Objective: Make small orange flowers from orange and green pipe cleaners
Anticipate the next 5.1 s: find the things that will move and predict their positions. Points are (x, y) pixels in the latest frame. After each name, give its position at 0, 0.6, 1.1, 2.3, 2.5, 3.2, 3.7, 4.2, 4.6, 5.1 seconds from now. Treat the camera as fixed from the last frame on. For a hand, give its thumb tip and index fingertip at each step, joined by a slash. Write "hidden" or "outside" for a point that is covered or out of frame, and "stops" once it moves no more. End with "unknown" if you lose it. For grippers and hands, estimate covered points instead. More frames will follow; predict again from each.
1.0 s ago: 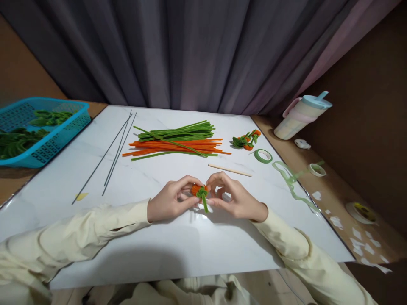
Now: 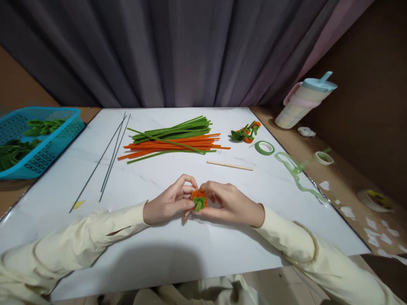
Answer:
orange pipe cleaner flower with green stem: (199, 201) (204, 195) (202, 198) (195, 184) (195, 185) (196, 184) (196, 180) (195, 181) (195, 181) (195, 185)
left hand: (198, 200)/(196, 191) (200, 198)/(200, 188) (198, 190)/(199, 187) (196, 185)/(197, 176) (197, 184)/(198, 177) (197, 181)/(196, 176) (196, 178)/(195, 175) (195, 179)/(195, 175) (193, 178)/(197, 176) (200, 186)/(198, 180)
right hand: (198, 214)/(201, 198) (204, 206)/(203, 194) (203, 208)/(204, 197) (203, 183)/(202, 187) (204, 183)/(201, 188) (206, 181)/(199, 185) (208, 181)/(203, 183) (207, 183)/(201, 185) (209, 184)/(202, 187) (207, 189)/(200, 191)

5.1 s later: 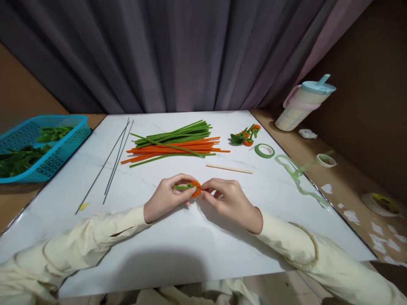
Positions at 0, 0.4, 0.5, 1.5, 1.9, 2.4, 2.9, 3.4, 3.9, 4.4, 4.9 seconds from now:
left hand: (198, 189)/(197, 183) (198, 190)/(198, 186) (198, 190)/(198, 186) (187, 199)/(202, 181) (190, 185)/(203, 186) (197, 185)/(197, 185) (199, 187)/(196, 188) (199, 187)/(194, 187) (199, 188)/(194, 190) stops
right hand: (205, 192)/(199, 194) (205, 193)/(198, 196) (204, 193)/(198, 196) (206, 189)/(201, 192) (208, 187)/(203, 191) (204, 185)/(199, 183) (202, 188)/(197, 188) (201, 187)/(196, 189) (200, 187)/(196, 192) (202, 188)/(193, 192) (201, 189)/(197, 193)

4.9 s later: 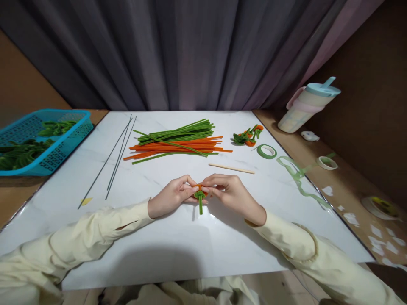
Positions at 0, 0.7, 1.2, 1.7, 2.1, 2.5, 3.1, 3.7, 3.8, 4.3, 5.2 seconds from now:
orange pipe cleaner flower with green stem: (200, 192) (202, 195) (200, 193) (199, 190) (204, 195) (206, 201) (209, 201) (210, 201) (210, 201) (215, 196) (213, 196)
left hand: (202, 187)/(196, 190) (204, 189)/(197, 192) (203, 185)/(199, 185) (203, 193)/(203, 183) (204, 194)/(207, 187) (208, 201)/(209, 198) (211, 203)/(205, 208) (210, 205)/(211, 207) (210, 205)/(210, 209) (207, 192)/(211, 197) (211, 198)/(210, 204)
right hand: (203, 188)/(199, 191) (203, 184)/(201, 193) (200, 188)/(201, 191) (203, 184)/(206, 191) (196, 215)/(193, 165) (193, 220)/(186, 174) (194, 212)/(185, 180) (195, 221)/(183, 180) (194, 216)/(182, 182) (198, 202)/(186, 186) (198, 199)/(206, 197)

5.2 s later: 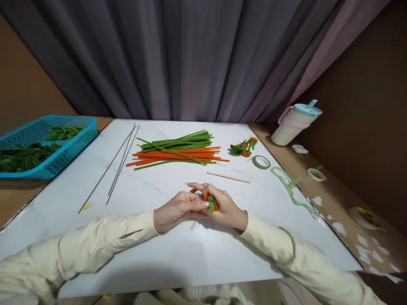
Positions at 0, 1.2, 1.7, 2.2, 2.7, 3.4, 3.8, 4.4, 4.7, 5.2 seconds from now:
orange pipe cleaner flower with green stem: (212, 202) (209, 202) (211, 209) (210, 211) (209, 211) (202, 195) (204, 191) (207, 189) (204, 190) (201, 189)
left hand: (210, 204)/(209, 210) (207, 202)/(208, 203) (210, 206)/(215, 200) (209, 207)/(214, 200) (210, 209)/(212, 211) (198, 199)/(207, 190) (196, 197)/(209, 188) (202, 181)/(201, 188) (204, 189)/(202, 192) (204, 185)/(200, 193)
right hand: (198, 205)/(205, 203) (197, 217)/(195, 191) (198, 232)/(183, 194) (200, 237)/(182, 198) (196, 237)/(186, 185) (206, 195)/(199, 172) (204, 198)/(199, 183) (210, 198)/(207, 181) (209, 196)/(207, 182) (207, 196)/(199, 194)

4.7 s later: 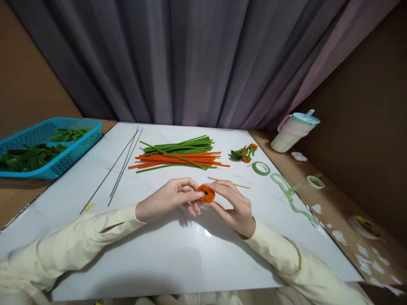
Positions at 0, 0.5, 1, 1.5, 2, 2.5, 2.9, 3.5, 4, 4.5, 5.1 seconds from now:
left hand: (206, 193)/(203, 196) (206, 189)/(202, 197) (206, 186)/(202, 197) (198, 196)/(207, 192) (197, 199)/(206, 195) (194, 201)/(204, 198) (196, 201)/(205, 194) (194, 202)/(208, 199) (200, 201)/(208, 193) (199, 200)/(204, 197) (204, 196)/(204, 194)
right hand: (210, 200)/(209, 186) (208, 201)/(201, 198) (211, 200)/(203, 194) (214, 196)/(206, 193) (214, 198)/(207, 193) (212, 199)/(205, 196) (213, 198)/(205, 196) (214, 201)/(202, 197) (211, 192)/(205, 193) (206, 193)/(202, 195) (203, 187)/(205, 201)

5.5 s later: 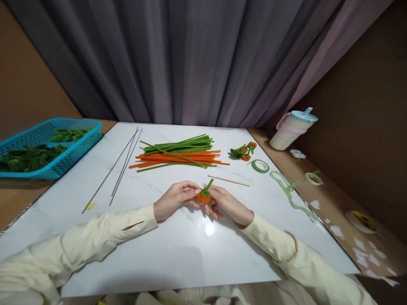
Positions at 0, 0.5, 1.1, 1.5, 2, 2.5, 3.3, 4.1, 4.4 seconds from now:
left hand: (202, 190)/(201, 190) (203, 191)/(199, 191) (202, 195)/(198, 193) (201, 189)/(196, 196) (200, 188)/(195, 202) (201, 190)/(201, 200) (204, 199)/(199, 204) (206, 195)/(201, 200) (206, 195)/(200, 199)

